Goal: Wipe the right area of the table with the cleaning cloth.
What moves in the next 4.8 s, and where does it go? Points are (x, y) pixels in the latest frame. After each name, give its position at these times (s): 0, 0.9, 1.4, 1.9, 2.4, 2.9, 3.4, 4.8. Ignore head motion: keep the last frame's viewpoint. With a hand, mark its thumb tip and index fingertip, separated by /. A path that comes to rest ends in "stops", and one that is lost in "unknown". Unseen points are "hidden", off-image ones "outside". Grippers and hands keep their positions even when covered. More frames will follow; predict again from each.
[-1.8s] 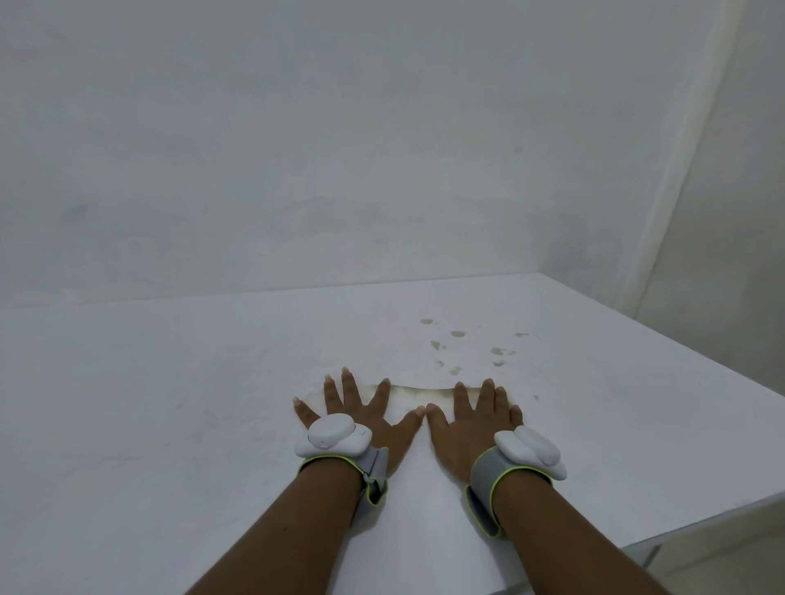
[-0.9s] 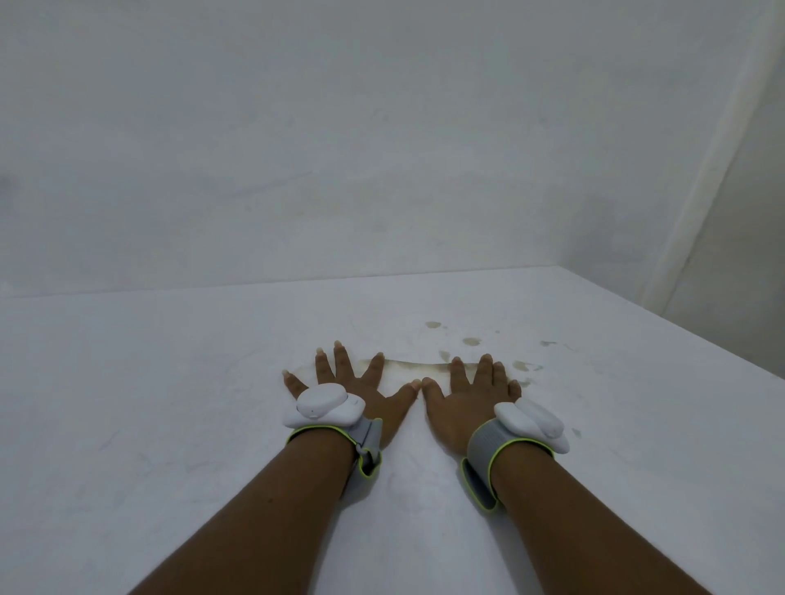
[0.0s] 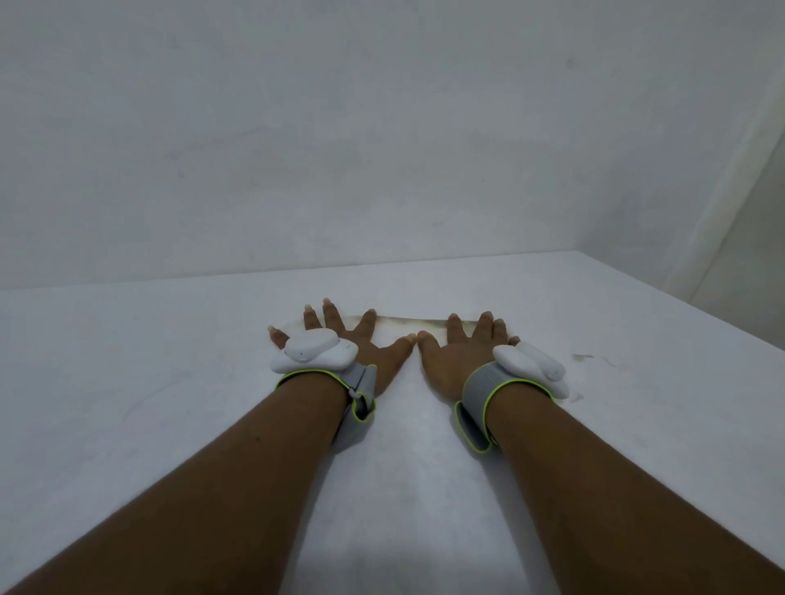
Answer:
white cleaning cloth: (399, 331) (406, 283) (404, 299) (400, 345) (397, 433) (402, 539) outside outside
left hand: (414, 339)/(371, 307) (416, 289)/(383, 267) (414, 306)/(375, 278) (415, 356)/(372, 321) (419, 459)/(357, 384) outside/(343, 455) outside/(346, 521) outside/(520, 527)
right hand: (423, 334)/(454, 311) (425, 286)/(453, 273) (427, 302)/(450, 293) (427, 353)/(460, 327) (434, 447)/(477, 397) (449, 569)/(504, 477) outside/(540, 560) outside/(728, 574)

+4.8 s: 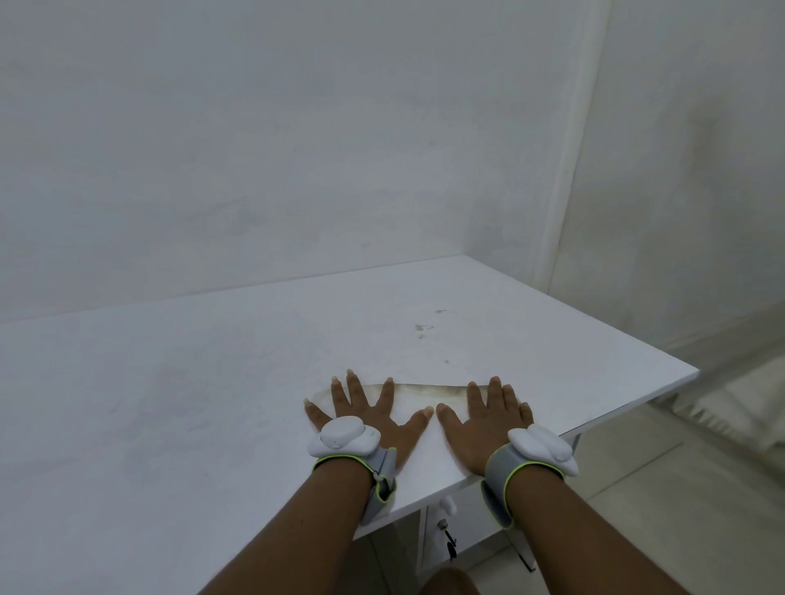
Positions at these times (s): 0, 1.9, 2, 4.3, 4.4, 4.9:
white cleaning cloth: (418, 406) (422, 325) (422, 320) (374, 289) (361, 292) (315, 306)
left hand: (430, 413)/(390, 371) (432, 322)/(403, 305) unknown
right hand: (441, 402)/(472, 375) (439, 323)/(460, 309) (438, 318)/(458, 305) (389, 291)/(412, 284) (377, 292)/(400, 283) (330, 306)/(356, 295)

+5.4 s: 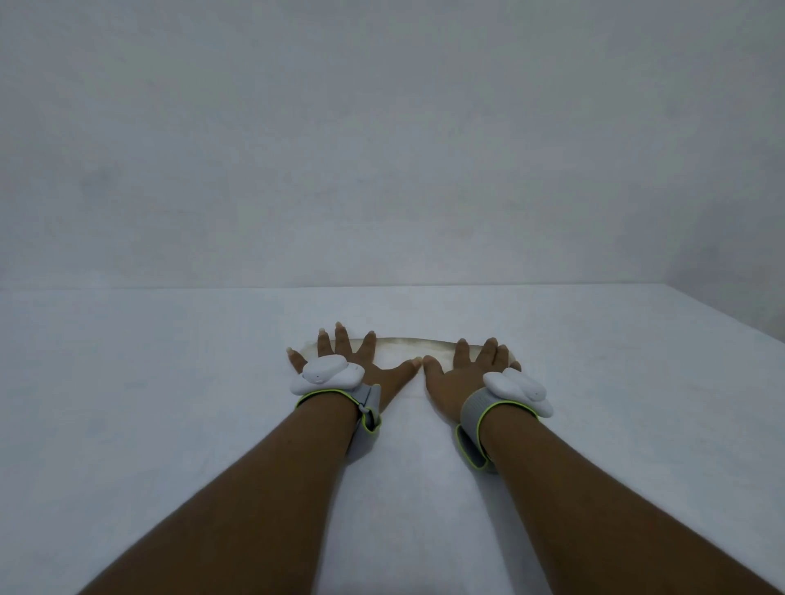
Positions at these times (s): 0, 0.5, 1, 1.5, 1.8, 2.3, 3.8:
white cleaning cloth: (406, 355) (366, 390) (339, 437) (328, 484) (320, 520) outside outside
left hand: (421, 360)/(375, 332) (376, 401)/(330, 361) (354, 461)/(293, 393) (342, 527)/(273, 432) (331, 567)/(258, 462) outside/(236, 516) outside/(222, 565)
right hand: (430, 357)/(464, 336) (392, 394)/(430, 362) (371, 440)/(416, 394) (363, 489)/(413, 428) (356, 524)/(412, 451) outside/(417, 505) outside/(436, 558)

